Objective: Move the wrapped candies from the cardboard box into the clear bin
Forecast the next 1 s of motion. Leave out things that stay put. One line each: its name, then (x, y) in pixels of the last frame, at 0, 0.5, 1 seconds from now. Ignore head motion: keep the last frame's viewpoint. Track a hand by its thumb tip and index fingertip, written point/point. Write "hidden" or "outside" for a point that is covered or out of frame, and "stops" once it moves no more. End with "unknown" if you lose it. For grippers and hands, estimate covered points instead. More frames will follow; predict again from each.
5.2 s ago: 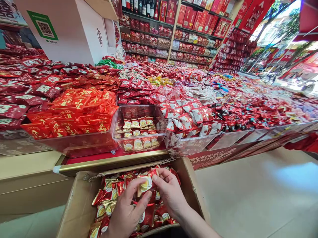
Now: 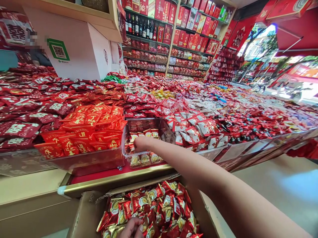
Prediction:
right hand: (135, 153)/(137, 151) (141, 150)/(142, 149) (129, 231)/(143, 215)

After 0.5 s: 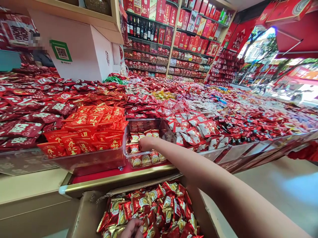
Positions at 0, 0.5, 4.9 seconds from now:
right hand: (142, 150)/(143, 149) (130, 229)/(145, 214) (141, 136)/(142, 135)

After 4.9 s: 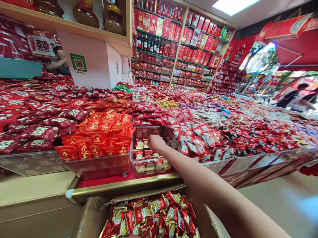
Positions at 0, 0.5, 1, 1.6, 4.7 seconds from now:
red and gold wrapped candies: hidden hidden (155, 203) (162, 210) (163, 222)
right hand: (147, 143)/(149, 142) outside (156, 214)/(155, 201) (161, 202)/(160, 201) (169, 213)/(169, 216)

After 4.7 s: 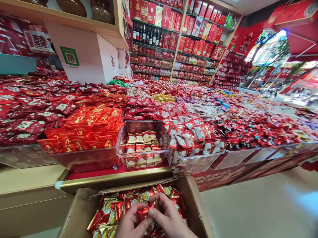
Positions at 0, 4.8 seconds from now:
right hand: (151, 205)/(153, 208) (142, 139)/(144, 139)

